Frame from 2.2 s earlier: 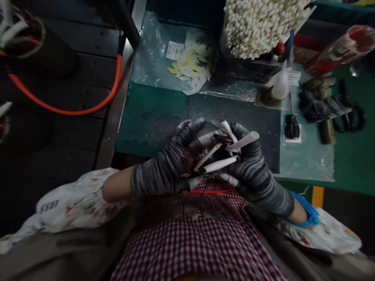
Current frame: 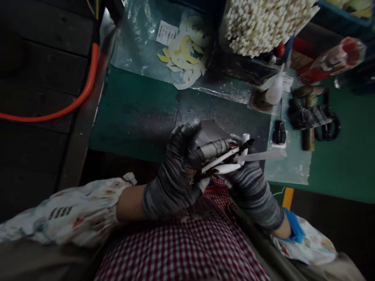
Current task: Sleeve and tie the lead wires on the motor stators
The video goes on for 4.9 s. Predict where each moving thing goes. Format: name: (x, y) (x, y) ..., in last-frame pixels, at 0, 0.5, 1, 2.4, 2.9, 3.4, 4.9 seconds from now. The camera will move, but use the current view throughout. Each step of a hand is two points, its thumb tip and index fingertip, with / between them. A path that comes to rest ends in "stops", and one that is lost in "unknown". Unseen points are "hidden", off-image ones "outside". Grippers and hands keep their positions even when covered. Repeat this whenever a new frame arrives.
motor stator with white sleeves and orange cable: (214, 150) (173, 126) (167, 121) (175, 123) (175, 123) (175, 123) (171, 121)
white cable tie: hidden hidden hidden (198, 155) hidden hidden (187, 140)
left hand: (205, 169)/(222, 144) (171, 135)/(180, 94) (158, 147)/(173, 139) (183, 144)/(178, 140) (179, 143)/(176, 141) (180, 144)/(175, 141) (182, 144)/(184, 134)
right hand: (217, 168)/(212, 156) (169, 136)/(169, 116) (184, 131)/(174, 132) (217, 174)/(208, 171) unknown

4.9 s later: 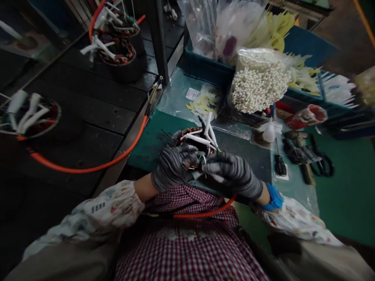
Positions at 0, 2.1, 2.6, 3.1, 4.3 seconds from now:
white cable tie: (204, 164) (218, 137) stops
white cable tie: hidden hidden (207, 173) (202, 177) (197, 167)
left hand: (200, 167)/(203, 159) (192, 162)/(187, 159) (191, 167)/(187, 160) (190, 165)/(189, 159) (193, 165)/(192, 159)
right hand: (202, 172)/(198, 167) (271, 70)/(269, 76) (234, 174)/(238, 182) (219, 193)/(204, 193) (196, 170)/(193, 169)

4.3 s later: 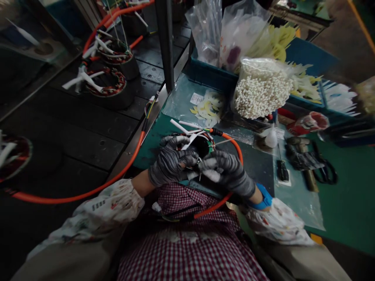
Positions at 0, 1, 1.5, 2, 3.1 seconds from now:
motor stator with white sleeves and orange cable: (198, 150) (187, 149) (191, 148) (199, 180) (223, 164)
small white glue bottle: (271, 138) (279, 138) (249, 166) (221, 198) (253, 182)
right hand: (200, 173)/(197, 172) (273, 140)/(281, 139) (244, 167)/(243, 162) (213, 198)/(210, 192) (240, 179)/(238, 173)

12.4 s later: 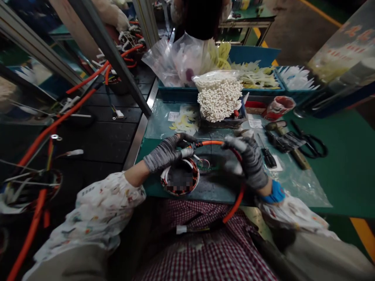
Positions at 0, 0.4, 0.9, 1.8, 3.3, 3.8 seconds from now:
motor stator with white sleeves and orange cable: (180, 176) (179, 175) (180, 176) (177, 174) (182, 176) (178, 169)
curved green circuit board: (203, 172) (208, 175) (206, 178) (212, 149) (217, 152) (179, 172)
left hand: (194, 150)/(195, 142) (206, 177)/(208, 154) (203, 166)/(209, 154) (163, 188)/(181, 181) (195, 201)/(191, 183) (177, 194)/(190, 189)
right hand: (216, 161)/(213, 140) (220, 177)/(213, 165) (210, 187)/(201, 184) (216, 154)/(205, 153) (218, 160)/(209, 151) (180, 183)/(171, 174)

